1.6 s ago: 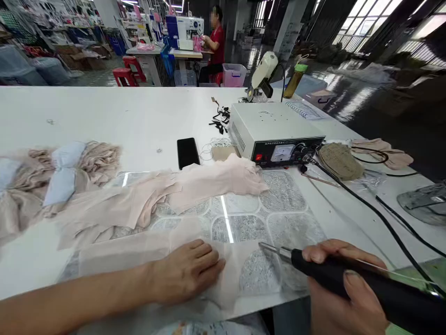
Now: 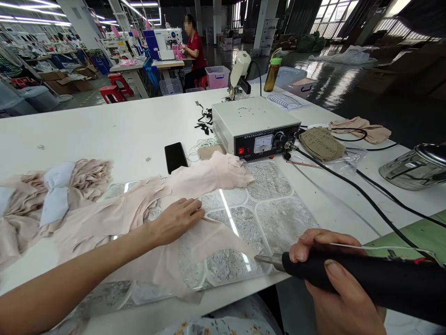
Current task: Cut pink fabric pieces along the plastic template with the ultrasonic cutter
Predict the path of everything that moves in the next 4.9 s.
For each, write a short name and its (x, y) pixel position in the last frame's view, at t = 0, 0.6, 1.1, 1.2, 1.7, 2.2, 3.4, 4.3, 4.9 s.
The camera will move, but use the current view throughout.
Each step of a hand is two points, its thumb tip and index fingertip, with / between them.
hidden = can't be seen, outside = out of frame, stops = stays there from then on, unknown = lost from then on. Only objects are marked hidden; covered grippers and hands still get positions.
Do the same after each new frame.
black handheld ultrasonic cutter: (362, 276) (353, 286) (367, 291) (369, 293) (376, 296) (363, 273) (336, 255) stops
sheer pink fabric piece: (167, 261) (154, 249) (171, 246) (171, 246) (175, 246) (172, 247) (169, 245) stops
left hand: (197, 215)/(204, 218) (208, 246)/(220, 241) (223, 265)/(232, 253) (224, 269)/(234, 254) (229, 278)/(238, 254) (227, 279)/(237, 257) (228, 281)/(239, 259) stops
right hand: (327, 258)/(322, 243) (332, 274)/(322, 259) (336, 282)/(328, 267) (336, 283)/(329, 268) (338, 287)/(333, 272) (329, 258)/(325, 247) (307, 243)/(301, 232) stops

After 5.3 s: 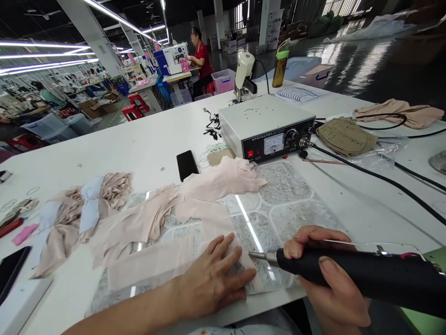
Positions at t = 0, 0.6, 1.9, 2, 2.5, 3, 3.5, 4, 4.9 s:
black handheld ultrasonic cutter: (358, 272) (354, 279) (346, 269) (343, 268) (330, 257) (317, 248) (309, 241) (311, 240) (327, 251)
right hand: (321, 253)/(317, 238) (332, 261)/(326, 247) (310, 255)/(306, 246) (308, 253)/(305, 246) (293, 242)/(293, 236) (285, 237)/(285, 229) (282, 234)/(283, 226) (283, 233)/(285, 227) (308, 244)/(305, 234)

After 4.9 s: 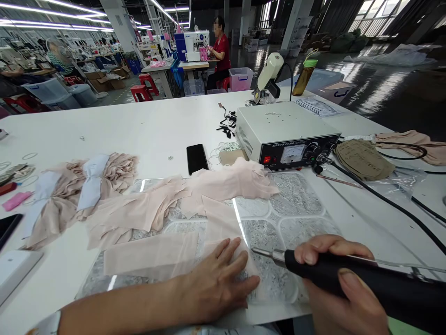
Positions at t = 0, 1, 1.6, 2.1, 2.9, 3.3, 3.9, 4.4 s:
black handheld ultrasonic cutter: (362, 280) (433, 325) outside outside outside outside outside outside
sheer pink fabric piece: (185, 249) (205, 261) (216, 262) (217, 255) stops
left hand: (248, 303)/(258, 281) (239, 226)/(234, 236) (275, 263)/(277, 260) (276, 257)/(276, 261) (276, 257)/(276, 261) (278, 254)/(274, 260) (281, 257)/(272, 262) (278, 254)/(272, 258)
right hand: (338, 268)/(335, 256) (418, 311)/(417, 294) outside outside outside outside outside outside/(430, 316)

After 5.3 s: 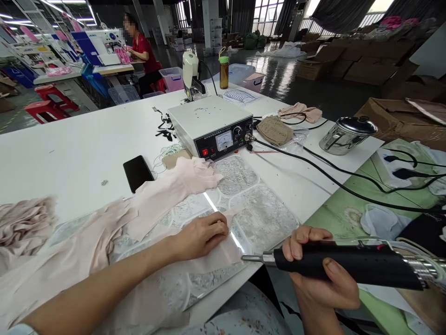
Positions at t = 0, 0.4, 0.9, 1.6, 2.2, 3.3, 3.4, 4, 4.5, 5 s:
black handheld ultrasonic cutter: (343, 262) (344, 266) (344, 266) (347, 269) (349, 272) (351, 272) (351, 272) (350, 273) (347, 272) (348, 277)
sheer pink fabric piece: (174, 272) (168, 276) (167, 275) (166, 275) (167, 275) stops
left hand: (225, 234)/(226, 239) (235, 259)/(240, 258) (234, 258)/(235, 258) (232, 257)/(238, 257) (233, 259)/(239, 260) (233, 258)/(237, 259) (234, 259)/(237, 259) stops
right hand: (327, 260)/(314, 239) (330, 264)/(316, 243) (331, 267)/(316, 245) (331, 269)/(318, 247) (334, 274)/(321, 250) (337, 274)/(322, 249) (337, 274)/(323, 249) (335, 271)/(321, 248) (328, 271)/(317, 252) (329, 274)/(316, 256)

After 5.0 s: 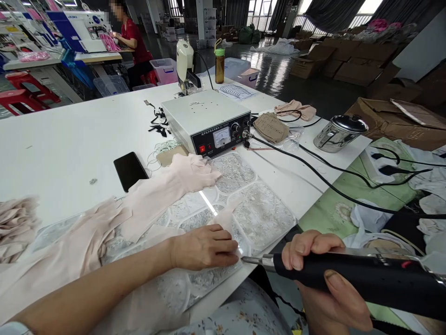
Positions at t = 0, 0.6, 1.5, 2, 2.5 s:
black handheld ultrasonic cutter: (350, 274) (351, 280) (373, 278) (372, 283) (371, 289)
sheer pink fabric piece: (166, 281) (165, 282) (178, 276) (179, 268) (178, 269)
left hand: (233, 261)/(236, 260) (233, 258)/(239, 258) (232, 252)/(242, 250) (231, 248)/(239, 246) (231, 249)/(242, 246)
right hand: (331, 271)/(318, 254) (332, 281)/(319, 260) (346, 271)/(332, 255) (343, 278)/(331, 259) (342, 281)/(327, 261)

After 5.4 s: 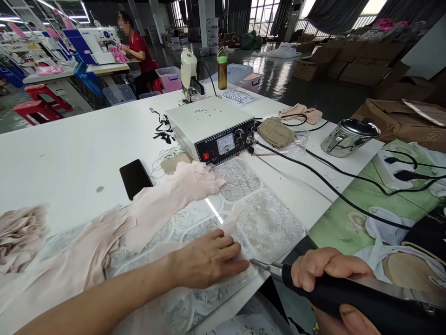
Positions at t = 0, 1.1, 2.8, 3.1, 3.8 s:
black handheld ultrasonic cutter: hidden (379, 309) hidden (366, 294) (349, 275)

